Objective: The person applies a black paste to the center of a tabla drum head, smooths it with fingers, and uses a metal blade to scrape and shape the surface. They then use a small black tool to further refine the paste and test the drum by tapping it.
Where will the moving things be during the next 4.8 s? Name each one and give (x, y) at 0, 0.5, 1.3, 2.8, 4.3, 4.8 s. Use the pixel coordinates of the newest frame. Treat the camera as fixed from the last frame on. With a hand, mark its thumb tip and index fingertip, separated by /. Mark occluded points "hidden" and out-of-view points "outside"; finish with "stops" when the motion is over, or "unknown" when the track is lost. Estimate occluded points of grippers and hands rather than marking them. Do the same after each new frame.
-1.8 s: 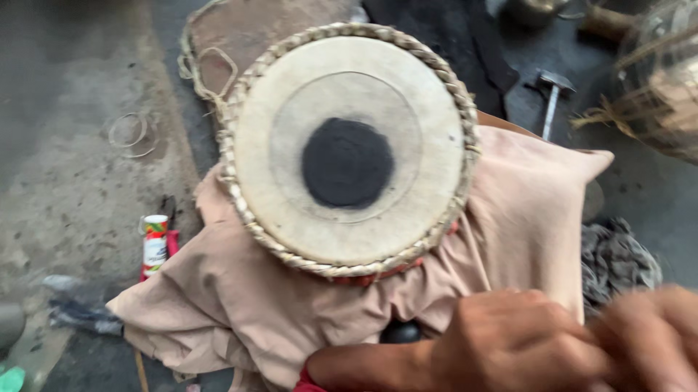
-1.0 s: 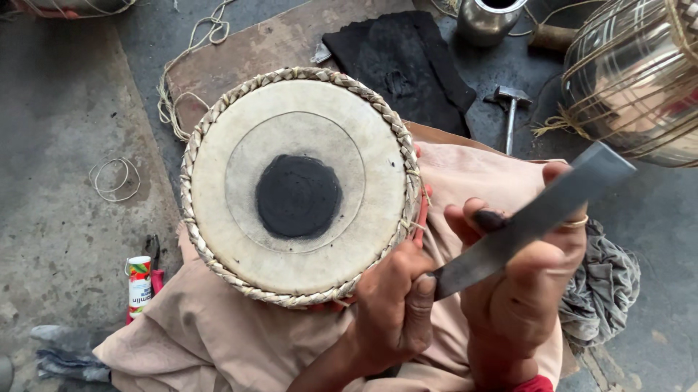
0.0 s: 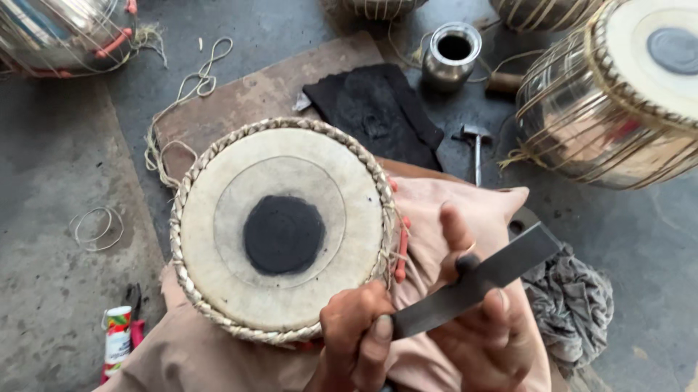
flexible metal blade: (478, 283) (491, 288) (395, 345) (287, 277) (318, 252) (324, 257)
left hand: (385, 317)/(385, 322) (387, 319)/(384, 326) (355, 358)/(342, 354) (202, 345)/(210, 344) (238, 309)/(249, 312) (243, 312)/(253, 312)
right hand: (499, 299)/(453, 221) (520, 300)/(466, 236) (407, 320)/(411, 298) (409, 109)/(406, 104) (399, 114)/(405, 100) (439, 123)/(443, 110)

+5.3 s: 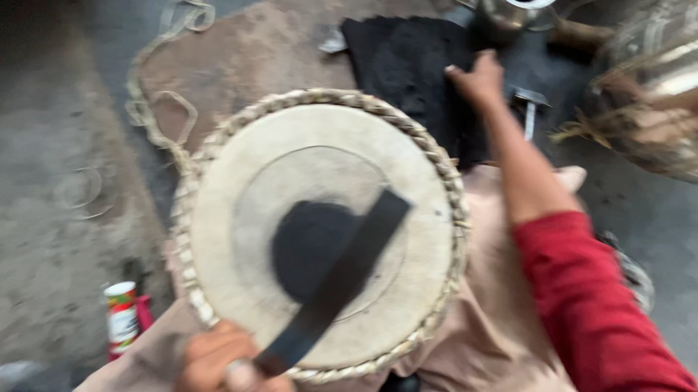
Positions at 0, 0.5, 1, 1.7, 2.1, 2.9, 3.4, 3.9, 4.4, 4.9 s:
flexible metal blade: (338, 285) (343, 304) (344, 285) (377, 278) (341, 164) (364, 238) (311, 174) (320, 194) (377, 217) (348, 174)
black cloth: (414, 76) (385, 65) (364, 46) stops
left hand: (227, 358)/(229, 349) (260, 361)/(248, 374) (229, 364)/(248, 346) (306, 332)/(313, 291) (270, 231)/(271, 193) (284, 321)/(308, 270) (266, 271)/(270, 213) (303, 307)/(300, 240) (386, 315)/(359, 254) (324, 259)/(315, 199)
right hand: (450, 61)/(485, 47) (398, 91)/(393, 75) (417, 60)/(413, 47) (413, 242)/(373, 224) (419, 179)/(410, 163) (445, 240)/(404, 223) (390, 155)/(333, 153) (404, 158)/(337, 173) (455, 184)/(385, 192) (424, 178)/(385, 149)

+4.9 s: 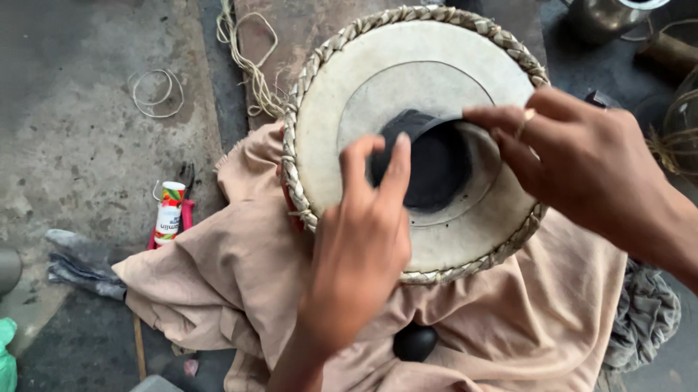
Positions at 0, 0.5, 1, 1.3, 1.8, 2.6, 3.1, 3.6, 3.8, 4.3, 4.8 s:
flexible metal blade: (434, 123) (433, 211) (420, 180) (480, 190) (534, 133) (588, 161) (427, 139) (246, 181) (242, 166) (232, 172) (239, 164)
black cloth: (479, 5) (479, 5) (479, 5) (479, 5) (479, 5) (479, 5) (479, 5) (479, 5) (479, 5) (479, 5) (470, 61)
small lump of black paste: hidden hidden hidden hidden (543, 140) (599, 155) (582, 48) (464, 63) (462, 40) hidden hidden
left hand: (392, 197)/(401, 136) (379, 304)/(398, 242) (412, 281)/(394, 215) (459, 284)/(448, 235) (501, 265)/(495, 258) (512, 291)/(507, 281) (435, 261)/(437, 259) (334, 257)/(319, 243) (321, 258)/(308, 252) (303, 266)/(289, 257) (305, 262)/(290, 253)
right hand: (502, 148)/(473, 109) (520, 197)/(451, 183) (502, 144)/(443, 151) (576, 123)/(596, 85) (514, 241)/(496, 218) (604, 167)/(560, 156) (622, 57)/(598, 35) (476, 54)/(462, 57) (472, 45)/(467, 28) (466, 51)/(456, 67) (441, 111)/(443, 109)

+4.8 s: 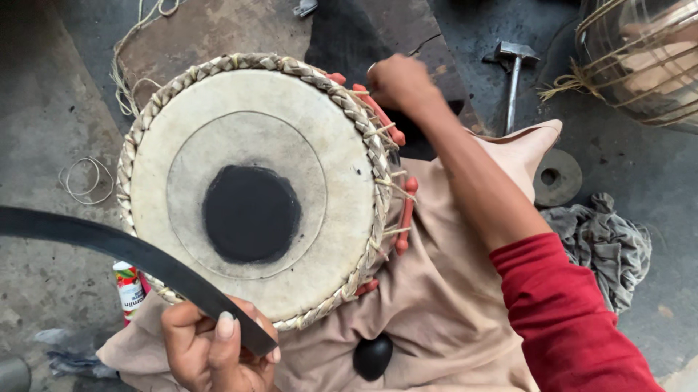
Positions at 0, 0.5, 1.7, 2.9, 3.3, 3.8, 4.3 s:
flexible metal blade: (131, 248) (136, 235) (132, 232) (152, 232) (191, 198) (83, 242) (235, 259)
black cloth: (354, 54) (400, 61) (392, 67) (397, 50) (367, 37) (312, 3) (312, 3)
left hand: (227, 317)/(217, 309) (234, 312)/(225, 304) (237, 316)/(229, 308) (261, 317)/(250, 304) (275, 298)/(275, 291) (218, 293)/(214, 284) (269, 270)/(261, 260)
right hand: (380, 94)/(382, 91) (463, 44)/(473, 47) (416, 18)/(409, 20) (429, 10)/outside (356, 100)/(351, 88) (426, 55)/(409, 3) (325, 247)/(297, 174)

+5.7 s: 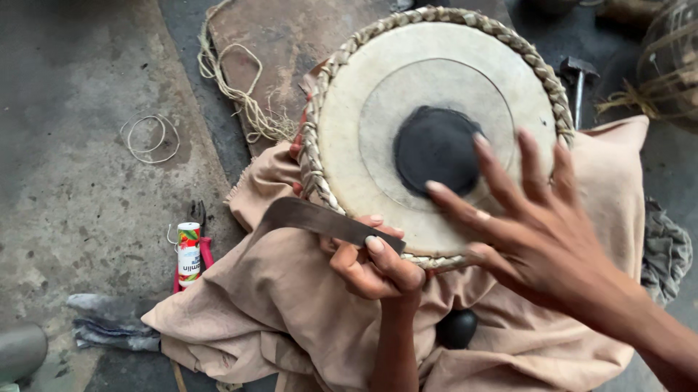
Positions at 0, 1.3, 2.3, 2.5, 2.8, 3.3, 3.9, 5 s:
flexible metal blade: (311, 218) (320, 203) (306, 218) (288, 214) (305, 212) (338, 210) (339, 209) (352, 275)
left hand: (374, 239)/(365, 230) (372, 231)/(366, 226) (375, 245)/(366, 238) (374, 243)/(368, 237) (370, 236)/(362, 231) (377, 235)/(369, 228) (386, 236)/(381, 233) (379, 242)/(393, 232)
right hand: (456, 240)/(430, 183) (482, 201)/(480, 145) (428, 224)/(418, 165) (446, 189)/(443, 123) (466, 229)/(457, 175) (454, 183)/(445, 124) (480, 191)/(467, 127) (585, 196)/(484, 161)

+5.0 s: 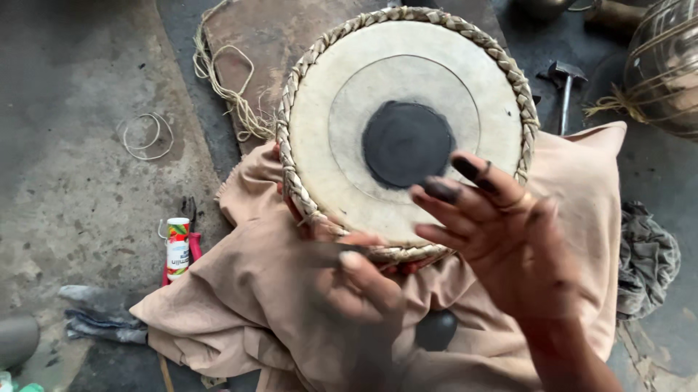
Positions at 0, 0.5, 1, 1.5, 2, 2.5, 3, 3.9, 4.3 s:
flexible metal blade: (333, 272) (617, 225) (561, 164) (575, 198) (580, 206) (568, 203) (567, 210) (601, 246) (566, 221)
left hand: (360, 240)/(375, 230) (446, 242)/(451, 251) (465, 259)/(452, 258) (443, 250)/(437, 270) (439, 254)/(449, 259) (438, 251)/(446, 258) (439, 250)/(445, 264) (450, 264)/(455, 272) (435, 261)/(426, 279)
right hand: (556, 197)/(461, 162) (564, 251)/(528, 193) (495, 256)/(466, 228) (496, 262)/(466, 225) (488, 254)/(456, 233) (495, 257)/(470, 241) (496, 268)/(475, 249) (486, 285)/(466, 254) (562, 360)/(577, 304)

